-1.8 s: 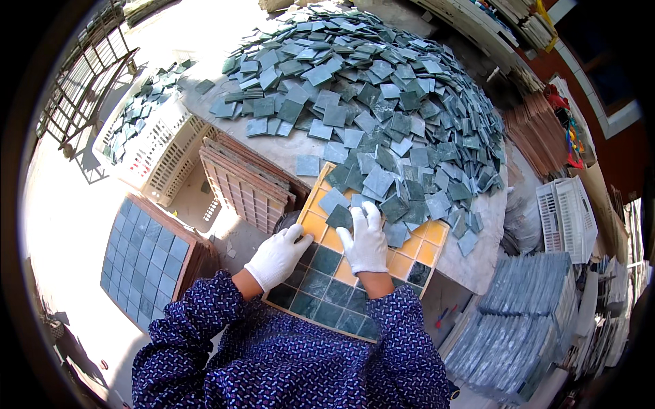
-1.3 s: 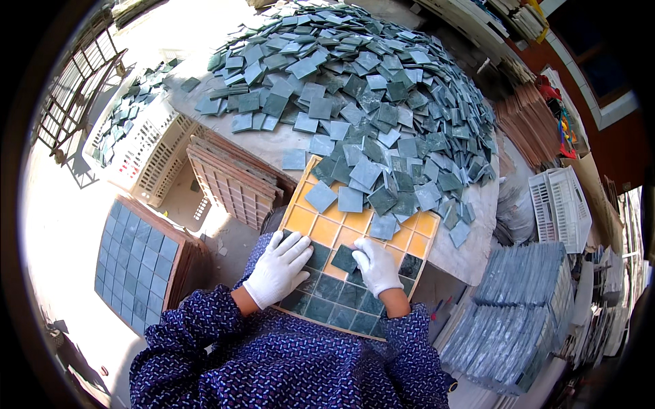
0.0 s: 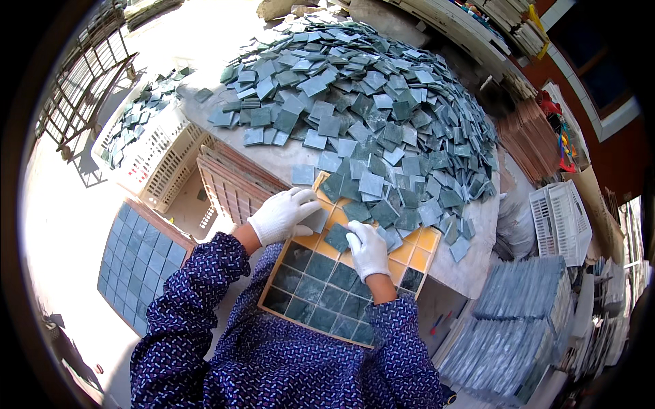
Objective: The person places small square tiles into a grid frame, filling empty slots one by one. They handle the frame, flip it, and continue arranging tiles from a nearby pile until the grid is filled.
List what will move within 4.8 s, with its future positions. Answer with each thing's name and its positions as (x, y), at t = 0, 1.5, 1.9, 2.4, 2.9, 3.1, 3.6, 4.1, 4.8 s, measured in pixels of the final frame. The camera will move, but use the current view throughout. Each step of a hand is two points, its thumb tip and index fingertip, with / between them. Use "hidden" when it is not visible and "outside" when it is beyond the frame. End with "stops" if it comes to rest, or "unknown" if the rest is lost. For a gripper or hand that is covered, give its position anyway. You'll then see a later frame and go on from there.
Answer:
blue-grey square tile: (315, 219) hidden hidden hidden (306, 233) stops
green square tile: (391, 239) (376, 244) (356, 250) stops
grey-green square tile: (357, 212) (357, 212) (357, 213) (356, 231) (354, 255) (342, 247) (361, 255) (357, 273) (351, 297)
grey-green square tile: hidden hidden (389, 237) (386, 237) (390, 244) (376, 263) stops
grey-green square tile: hidden hidden hidden hidden hidden hidden hidden (404, 238) (402, 262)
left hand: (308, 230)/(320, 205) (324, 247)/(330, 221) (346, 227)/(350, 202) (343, 243)/(352, 216) (341, 267)/(348, 241) (330, 260)/(334, 232) (347, 267)/(357, 241) (341, 317)/(355, 294) (337, 309)/(347, 282)
right hand: (348, 235)/(348, 225) (371, 250)/(385, 233) (363, 247)/(363, 237) (380, 249)/(398, 234) (390, 250)/(398, 239) (369, 282)/(375, 268) (384, 260)/(387, 246) (395, 248)/(409, 223) (404, 261)/(405, 253)

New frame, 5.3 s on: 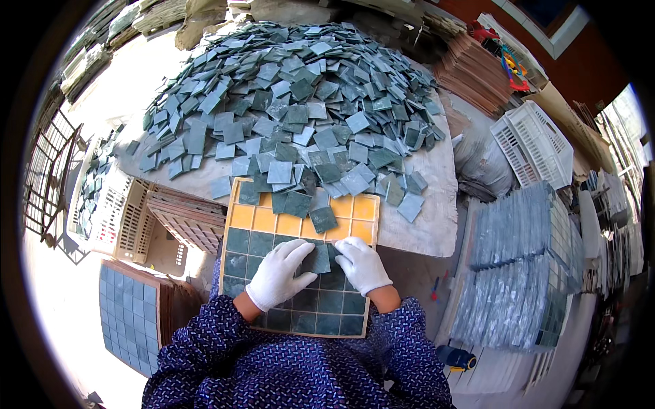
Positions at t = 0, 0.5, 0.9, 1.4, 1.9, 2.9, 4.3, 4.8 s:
grey-green square tile: (318, 258) (337, 252) (336, 254) (335, 256) (335, 256) (335, 256) hidden hidden
dark green square tile: (323, 219) (323, 219) (323, 219) (324, 217) (334, 227) (337, 230) hidden hidden
green square tile: hidden hidden hidden hidden (373, 192) (363, 208) (345, 224) (326, 248)
left hand: (312, 276)/(312, 246) (340, 261)/(345, 232) (331, 267)/(332, 256) (325, 240)/(322, 212) (333, 244)/(337, 217) (314, 236)/(319, 216) (317, 215)/(322, 200) (287, 222)/(286, 207)
right hand: (337, 258)/(336, 242) (373, 244)/(378, 227) (363, 235)/(364, 226) (348, 237)/(369, 207) (376, 190)/(375, 184) (359, 218)/(373, 194) (342, 234)/(360, 209) (336, 260)/(335, 229)

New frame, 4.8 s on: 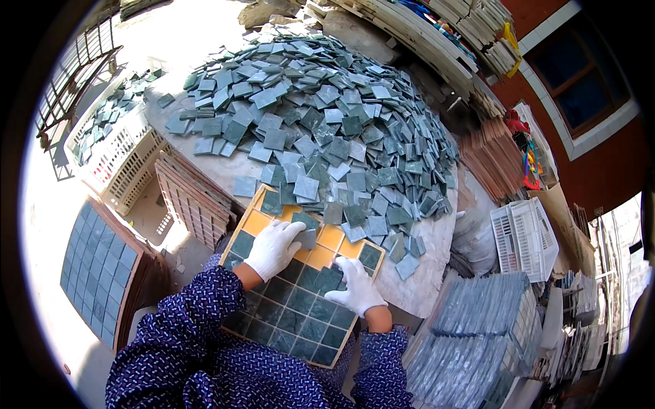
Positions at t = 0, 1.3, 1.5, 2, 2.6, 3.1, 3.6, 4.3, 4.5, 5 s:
light blue-grey square tile: (305, 239) (294, 260) (292, 260) (296, 258) hidden hidden hidden (231, 272) (175, 199) hidden
green square tile: hidden hidden hidden (366, 229) (331, 250) (321, 257) stops
left hand: (297, 243)/(301, 229) (287, 270)/(295, 246) (284, 269)/(292, 246) (289, 270)/(296, 245) (317, 295)/(327, 272) (293, 262)/(295, 255) (314, 296)/(324, 273) (216, 278)/(236, 274) (166, 203)/(172, 203) (273, 219)/(278, 205)
right hand: (328, 292)/(336, 264) (346, 248)/(352, 234) (335, 245)/(352, 230) (364, 231)/(366, 227) (338, 246)/(339, 237) (337, 259)/(338, 249) (344, 271)/(349, 259) (323, 269)/(331, 248) (338, 275)/(350, 252) (338, 226)/(347, 200)

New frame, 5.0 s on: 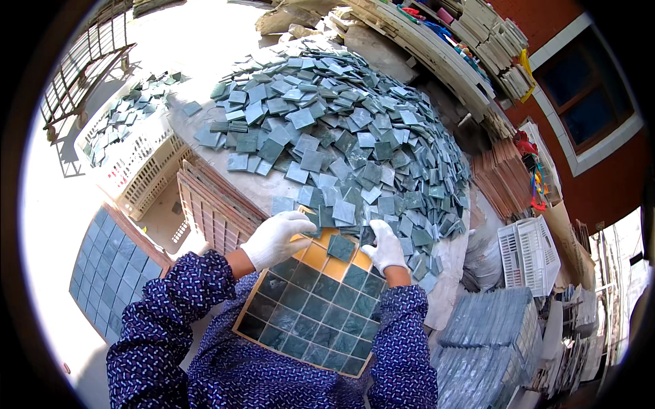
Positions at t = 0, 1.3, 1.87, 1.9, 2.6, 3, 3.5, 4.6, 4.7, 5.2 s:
green square tile: (341, 247) (332, 263) (329, 266) (329, 266) hidden hidden hidden hidden hidden hidden
dark green square tile: hidden (301, 262) (314, 260) (315, 259) (312, 258) (312, 258) (312, 258) (312, 258) (312, 258) hidden
green square tile: (306, 225) (306, 225) (306, 225) (306, 225) (305, 223) (305, 221) (294, 241) hidden hidden hidden
green square tile: hidden hidden hidden hidden hidden (351, 220) (349, 221) (341, 246) stops
left hand: (308, 242)/(312, 228) (295, 273)/(303, 249) (306, 268)/(314, 247) (306, 267)/(315, 246) (301, 238)/(306, 216) (299, 228)/(302, 218) (293, 248)/(298, 224) (288, 256)/(300, 239) (289, 255)/(299, 237) (323, 225)/(318, 190)
right hand: (362, 246)/(370, 222) (333, 274)/(340, 253) (329, 246)/(343, 223) (326, 240)/(342, 214) (329, 239)/(336, 213) (345, 233)/(356, 205) (347, 238)/(348, 210) (339, 258)/(353, 237) (340, 262)/(351, 241) (345, 234)/(364, 210)

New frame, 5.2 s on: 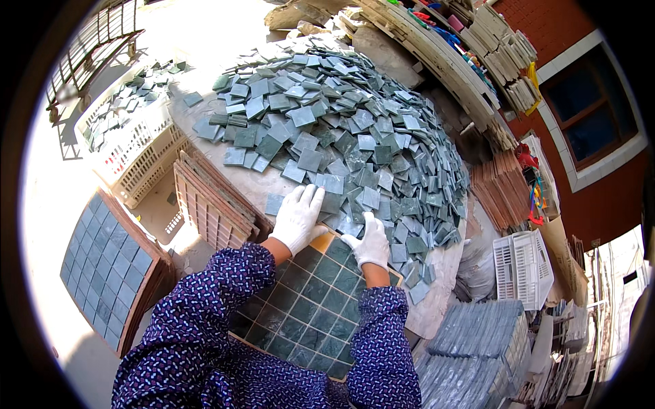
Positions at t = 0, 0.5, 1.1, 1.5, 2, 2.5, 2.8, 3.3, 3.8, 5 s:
green square tile: hidden (354, 227) (324, 242) (309, 221) hidden hidden hidden hidden hidden hidden
grey-green square tile: hidden hidden (305, 225) (292, 224) (307, 233) (317, 234) hidden hidden hidden hidden
left hand: (323, 226)/(322, 191) (316, 210)/(318, 187) (292, 231)/(305, 203) (288, 235)/(299, 204) (299, 233)/(319, 219) (310, 251)/(307, 215) (299, 262)/(301, 227) (272, 274)/(273, 237) (272, 269)/(276, 236) (314, 259)/(318, 227)
right hand: (345, 237)/(366, 214) (365, 226)/(365, 222) (322, 253)/(329, 235) (304, 235)/(318, 211) (358, 235)/(370, 215) (320, 242)/(331, 231) (300, 252)/(317, 228) (354, 278)/(382, 260) (254, 320)/(270, 285) (364, 318)/(372, 306)

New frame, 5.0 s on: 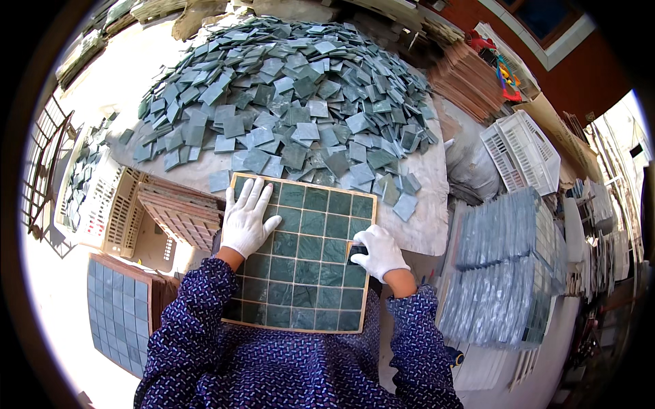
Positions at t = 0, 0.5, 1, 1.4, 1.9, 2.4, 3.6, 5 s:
brown grid frame: (177, 219) (177, 219) (177, 219) (177, 219) (177, 219) (177, 219) (177, 219) (178, 234)
right hand: (356, 256)/(360, 241) (361, 278)/(378, 256) (363, 268)/(369, 248) (363, 267)/(371, 249) (361, 244)/(379, 241) (332, 298)/(351, 265) (378, 296)/(391, 279) (397, 282)/(402, 269)

